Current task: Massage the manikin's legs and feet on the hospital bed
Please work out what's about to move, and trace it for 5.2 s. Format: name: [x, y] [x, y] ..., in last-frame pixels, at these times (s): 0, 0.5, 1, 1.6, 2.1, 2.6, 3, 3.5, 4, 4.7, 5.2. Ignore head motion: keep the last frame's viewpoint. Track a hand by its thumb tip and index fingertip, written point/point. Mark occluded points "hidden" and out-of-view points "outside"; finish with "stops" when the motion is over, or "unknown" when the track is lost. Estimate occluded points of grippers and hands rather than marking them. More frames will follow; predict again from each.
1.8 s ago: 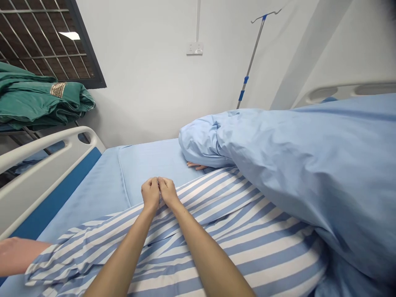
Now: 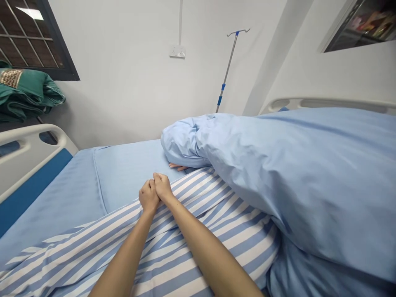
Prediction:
left hand: [152, 180]/[156, 189] [157, 181]/[158, 191] [164, 170]/[167, 177] [166, 174]/[170, 179] [169, 174]/[172, 181] [178, 166]/[180, 173] [181, 168]/[183, 173] [187, 162]/[189, 168] [192, 164]/[194, 169] [186, 166]/[188, 176] [52, 228]/[48, 245]
right hand: [156, 173]/[156, 182] [161, 174]/[162, 184] [169, 166]/[170, 175] [170, 163]/[172, 171] [172, 167]/[172, 175] [181, 161]/[178, 168] [186, 154]/[183, 161] [191, 159]/[187, 166] [197, 157]/[195, 163] [197, 159]/[193, 165] [194, 160]/[193, 167]

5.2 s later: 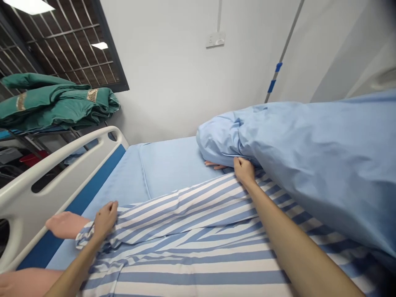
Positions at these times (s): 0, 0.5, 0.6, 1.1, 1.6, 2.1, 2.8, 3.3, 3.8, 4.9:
left hand: [117, 201]/[115, 212] [116, 204]/[120, 209] [116, 204]/[121, 207] [112, 201]/[117, 207] [120, 197]/[123, 204] [124, 200]/[129, 201] [123, 186]/[125, 195] [132, 193]/[137, 200] [135, 193]/[139, 201] [147, 189]/[149, 198]
right hand: [234, 158]/[232, 166] [174, 171]/[176, 181] [135, 183]/[138, 194] [114, 199]/[117, 209] [120, 193]/[121, 203] [116, 194]/[119, 202] [130, 189]/[130, 200] [132, 187]/[133, 198] [138, 189]/[140, 200] [145, 184]/[147, 193]

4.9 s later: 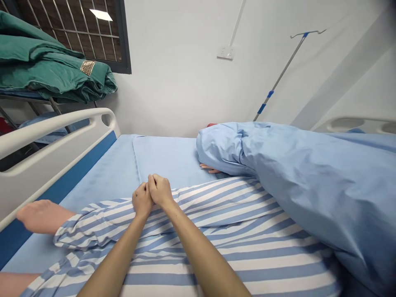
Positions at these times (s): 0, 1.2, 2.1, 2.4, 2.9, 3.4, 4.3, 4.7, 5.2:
left hand: [149, 184]/[150, 193] [159, 181]/[160, 189] [165, 166]/[165, 172] [173, 178]/[173, 187] [172, 179]/[173, 187] [178, 177]/[177, 186] [188, 175]/[189, 183] [190, 176]/[192, 183] [201, 172]/[202, 181]
right hand: [151, 177]/[151, 188] [164, 175]/[158, 185] [170, 174]/[164, 182] [178, 170]/[174, 179] [177, 166]/[176, 175] [189, 169]/[187, 180] [193, 167]/[191, 176] [199, 171]/[196, 180] [206, 167]/[204, 177]

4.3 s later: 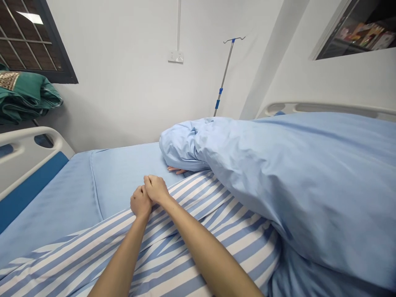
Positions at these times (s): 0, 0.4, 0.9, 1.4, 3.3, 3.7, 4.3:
left hand: [144, 187]/[148, 194] [147, 187]/[151, 195] [156, 181]/[159, 190] [156, 183]/[160, 191] [176, 172]/[177, 181] [183, 164]/[186, 171] [185, 170]/[187, 174]
right hand: [146, 177]/[146, 187] [155, 179]/[154, 189] [160, 174]/[160, 185] [159, 173]/[159, 182] [181, 165]/[177, 171] [187, 162]/[183, 170] [191, 156]/[188, 164]

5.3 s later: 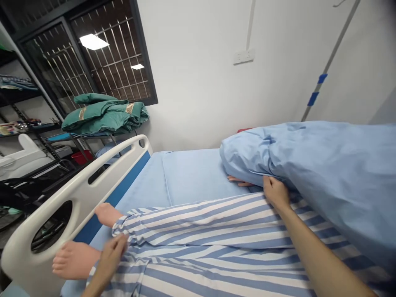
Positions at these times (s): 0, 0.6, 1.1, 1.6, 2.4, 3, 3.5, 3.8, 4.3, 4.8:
left hand: [128, 231]/[122, 248] [130, 245]/[134, 253] [128, 254]/[136, 247] [123, 249]/[130, 247] [124, 253]/[132, 243] [138, 247]/[140, 252] [139, 248]/[140, 245] [138, 249]/[141, 247] [136, 244]/[137, 254] [128, 245]/[129, 256]
right hand: [263, 177]/[261, 185] [212, 178]/[218, 188] [118, 255]/[115, 266] [121, 245]/[117, 257] [139, 246]/[136, 257] [139, 245]/[135, 255] [139, 245]/[136, 254] [139, 246]/[136, 255] [138, 246]/[134, 258] [134, 245]/[131, 260]

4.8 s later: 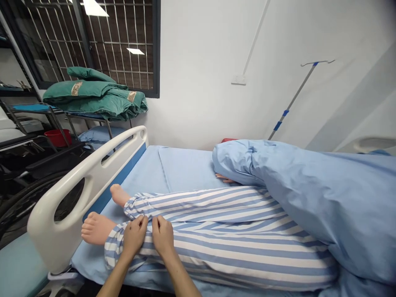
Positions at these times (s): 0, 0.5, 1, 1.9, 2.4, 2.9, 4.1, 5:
left hand: [147, 218]/[146, 226] [142, 221]/[144, 219] [147, 210]/[146, 219] [155, 218]/[151, 228] [163, 217]/[162, 226] [165, 219]/[162, 229] [175, 219]/[174, 229] [188, 212]/[185, 224]
right hand: [156, 216]/[152, 227] [145, 218]/[141, 225] [152, 216]/[145, 224] [159, 218]/[154, 226] [167, 215]/[161, 225] [170, 214]/[165, 225] [181, 216]/[175, 228] [193, 216]/[185, 225]

